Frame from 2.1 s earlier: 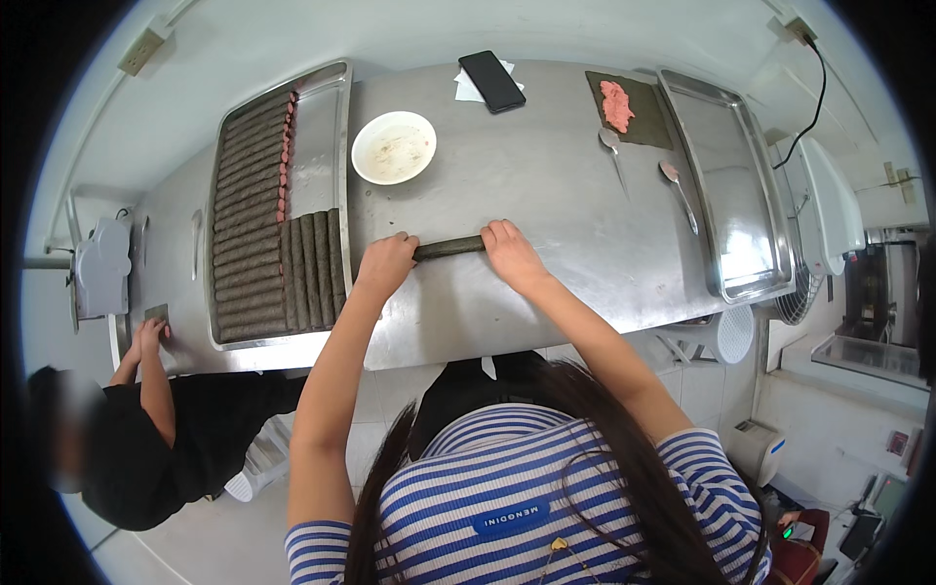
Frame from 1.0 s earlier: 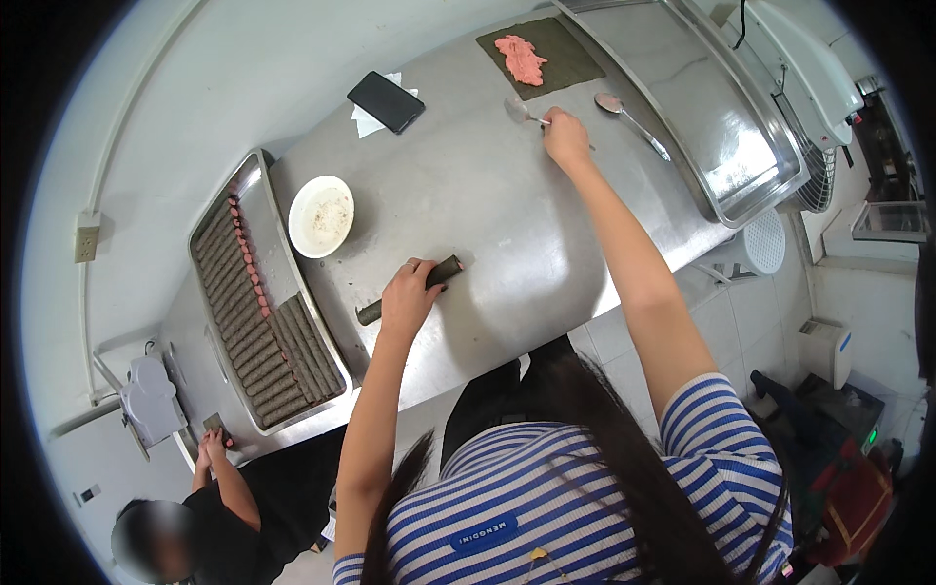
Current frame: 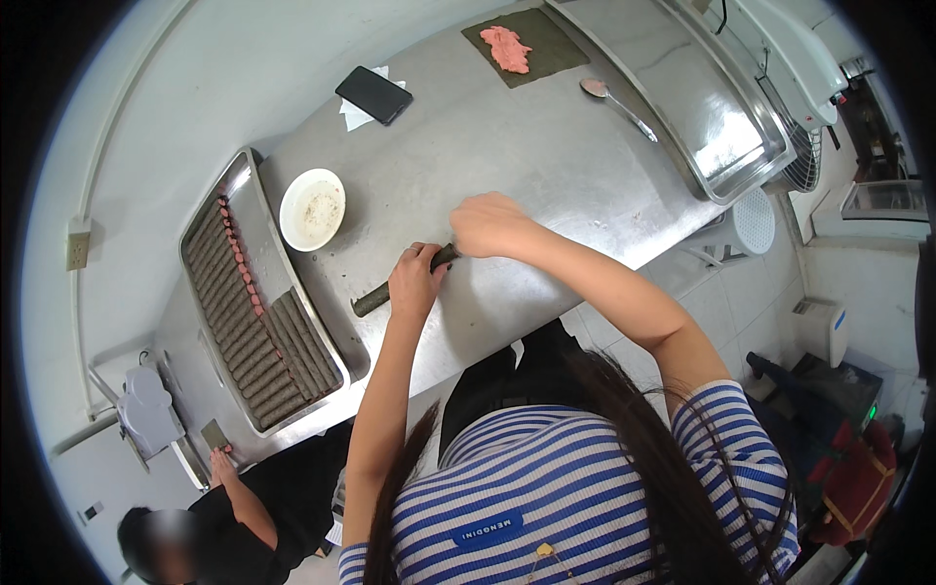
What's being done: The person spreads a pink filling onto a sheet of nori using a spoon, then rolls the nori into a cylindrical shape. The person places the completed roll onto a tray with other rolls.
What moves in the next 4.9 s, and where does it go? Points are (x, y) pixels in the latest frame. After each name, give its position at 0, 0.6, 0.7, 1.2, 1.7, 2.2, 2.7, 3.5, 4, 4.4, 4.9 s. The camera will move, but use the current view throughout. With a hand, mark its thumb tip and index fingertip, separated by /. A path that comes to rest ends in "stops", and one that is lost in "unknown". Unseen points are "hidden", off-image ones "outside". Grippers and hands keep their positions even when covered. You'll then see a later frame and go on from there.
filled nori roll: (405, 281) (403, 280) (403, 281) (403, 281) (403, 287) (419, 269) (436, 255) (438, 253) (436, 255) (415, 272) (410, 277)
metal spoon: (498, 228) (497, 216) (499, 221) (447, 240) (393, 262) (340, 285) (339, 306) (347, 302) (336, 288) (386, 209) (537, 121)
left hand: (444, 266)/(438, 251) (444, 266)/(438, 248) (441, 267)/(435, 248) (435, 269)/(430, 252) (441, 271)/(435, 255) (450, 267)/(432, 247) (459, 254)/(442, 243) (461, 253)/(446, 244) (461, 256)/(444, 243) (414, 303)/(392, 279) (388, 305)/(377, 283)
right hand: (471, 238)/(476, 239) (517, 215)/(513, 218) (513, 222)/(512, 224) (468, 243)/(476, 242) (449, 229)/(454, 224) (356, 244)/(354, 255) (340, 276)/(343, 272) (340, 284)/(343, 278) (327, 267)/(330, 264) (417, 188)/(398, 195) (546, 133)/(541, 120)

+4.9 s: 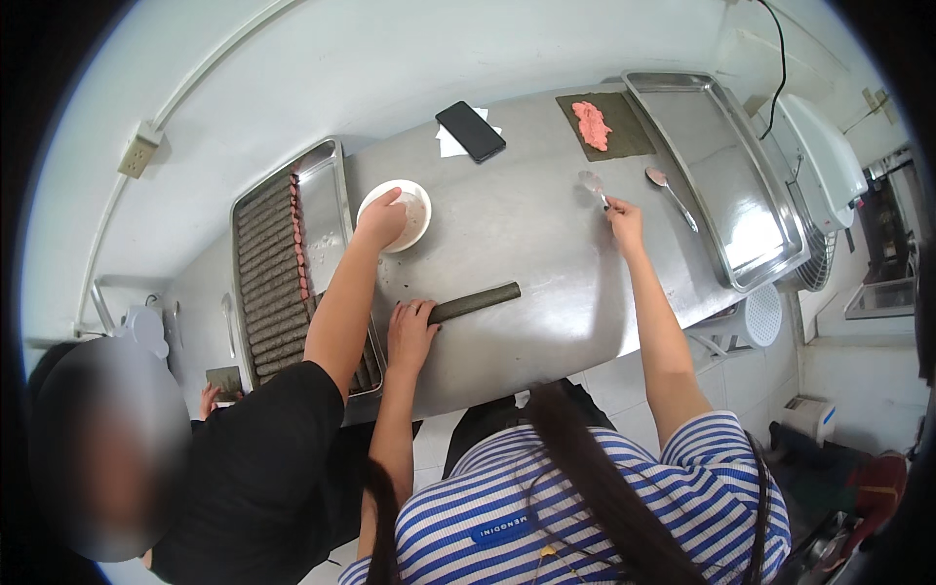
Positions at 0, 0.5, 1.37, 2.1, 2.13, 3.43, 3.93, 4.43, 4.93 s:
filled nori roll: (464, 306) (463, 309) (471, 325) (492, 374) (490, 375) (442, 365) (318, 230) (309, 197) (301, 202)
metal spoon: (603, 197) (603, 178) stops
left hand: (436, 325)/(433, 302) (430, 329)/(427, 309) (441, 348)/(437, 331) (498, 404)/(496, 394) (498, 402)/(497, 392) (443, 366)/(440, 356) (413, 410)/(412, 394) (417, 460)/(414, 444) (417, 455)/(414, 438)
right hand: (607, 209)/(604, 197) (581, 197)/(584, 180) (478, 326)/(471, 322) (505, 365)/(490, 364) (505, 367)/(489, 364) (468, 355)/(454, 341) (333, 226)/(338, 211) (323, 195)/(331, 193) (317, 196)/(324, 197)

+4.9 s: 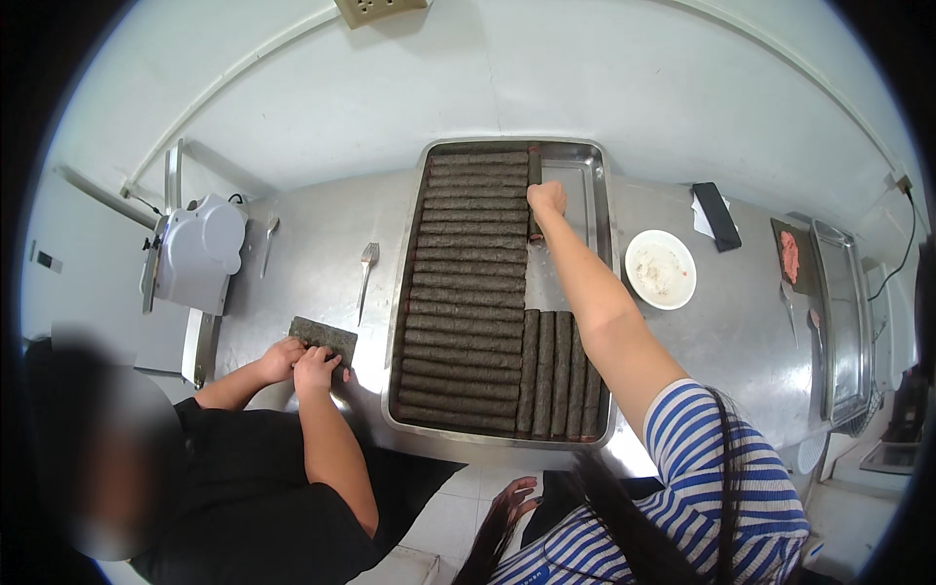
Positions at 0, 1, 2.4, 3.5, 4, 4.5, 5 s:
metal spoon: (790, 304) (790, 304) (812, 368) (803, 375) (745, 362) (716, 368) (711, 392)
nori sheet with pink filling: (796, 257) (796, 257) (792, 258) (760, 266) (703, 376) (676, 387) (678, 393)
left hand: (535, 503)/(532, 483) (411, 423)/(408, 415) (752, 264)/(748, 263) (729, 268)/(727, 268) (656, 383)/(656, 379) (631, 410)/(629, 387) (642, 420)/(634, 388)
right hand: (535, 190)/(538, 195) (561, 197)/(563, 187) (798, 381)/(801, 377) (795, 389)/(797, 385) (738, 370)/(737, 363) (715, 372)/(712, 365) (721, 380)/(709, 374)

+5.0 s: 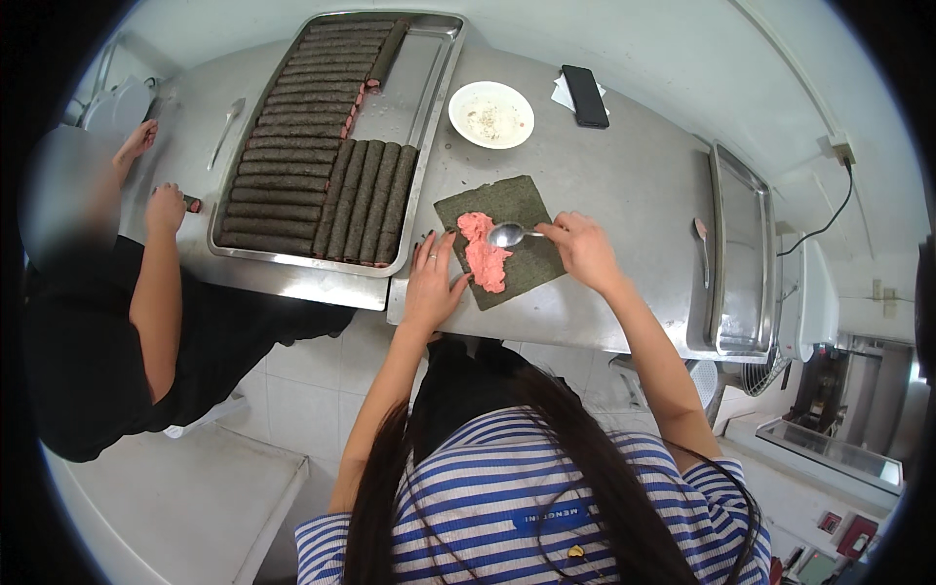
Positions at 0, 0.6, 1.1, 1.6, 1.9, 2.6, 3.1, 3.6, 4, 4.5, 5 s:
metal spoon: (531, 234) (504, 252) (490, 257) (490, 251) (503, 222) (489, 213) (483, 200) (484, 224) (484, 197) (476, 186) (481, 187)
right hand: (558, 240)/(542, 229) (525, 283)/(519, 257) (504, 284)/(508, 273) (510, 270)/(506, 260) (542, 230)/(517, 222) (523, 211)/(501, 209) (517, 200)/(497, 196) (512, 246)/(494, 227) (521, 193)/(495, 190) (511, 189)/(491, 185) (517, 198)/(495, 190)

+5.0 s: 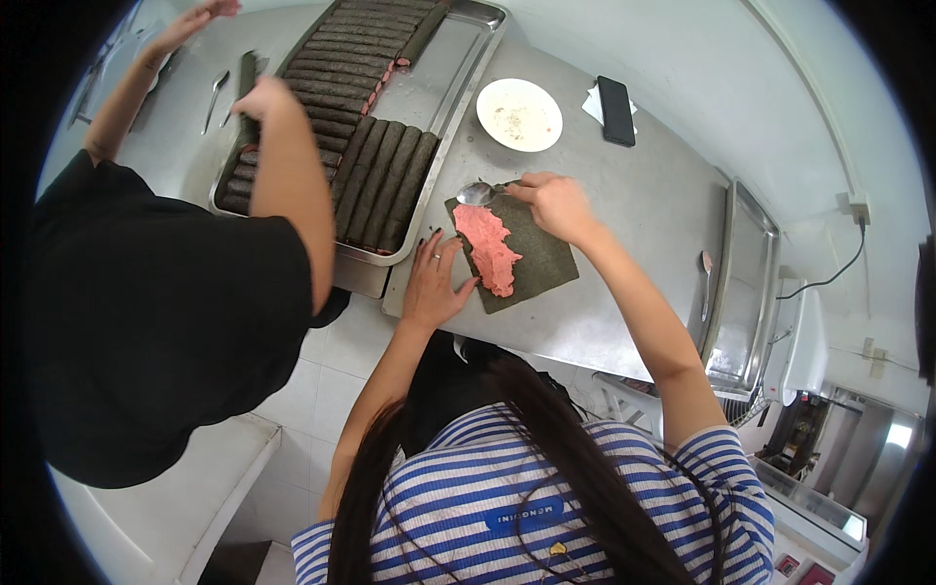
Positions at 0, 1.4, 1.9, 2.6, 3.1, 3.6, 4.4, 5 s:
metal spoon: (499, 187) (520, 239) (511, 235) (495, 216) (508, 200) (502, 224) (495, 207) (488, 218)
right hand: (533, 204)/(512, 192) (554, 247)/(531, 235) (538, 246)/(522, 235) (522, 226)/(505, 212) (540, 209)/(520, 199) (529, 241)/(517, 227) (523, 220)/(508, 207) (509, 230)/(503, 221)

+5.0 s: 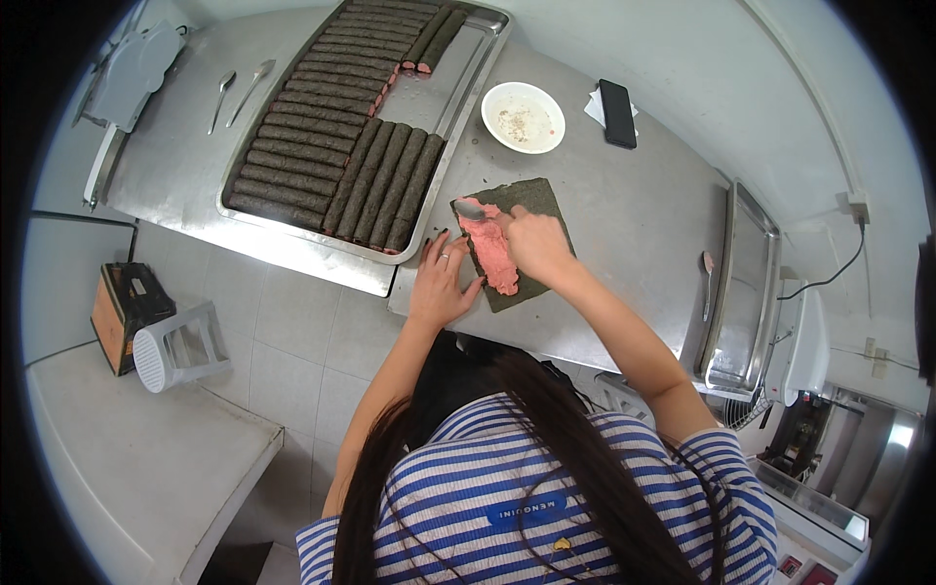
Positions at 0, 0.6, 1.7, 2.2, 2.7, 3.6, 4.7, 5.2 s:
metal spoon: (493, 219) (522, 218) (510, 230) (520, 259) (526, 281) (537, 298) (537, 300) (539, 279)
right hand: (513, 231)/(508, 223) (551, 222)/(529, 213) (541, 237)/(518, 227) (552, 279)/(534, 263) (550, 301)/(546, 286) (558, 313)/(547, 297) (558, 319)/(547, 302) (572, 290)/(550, 278)

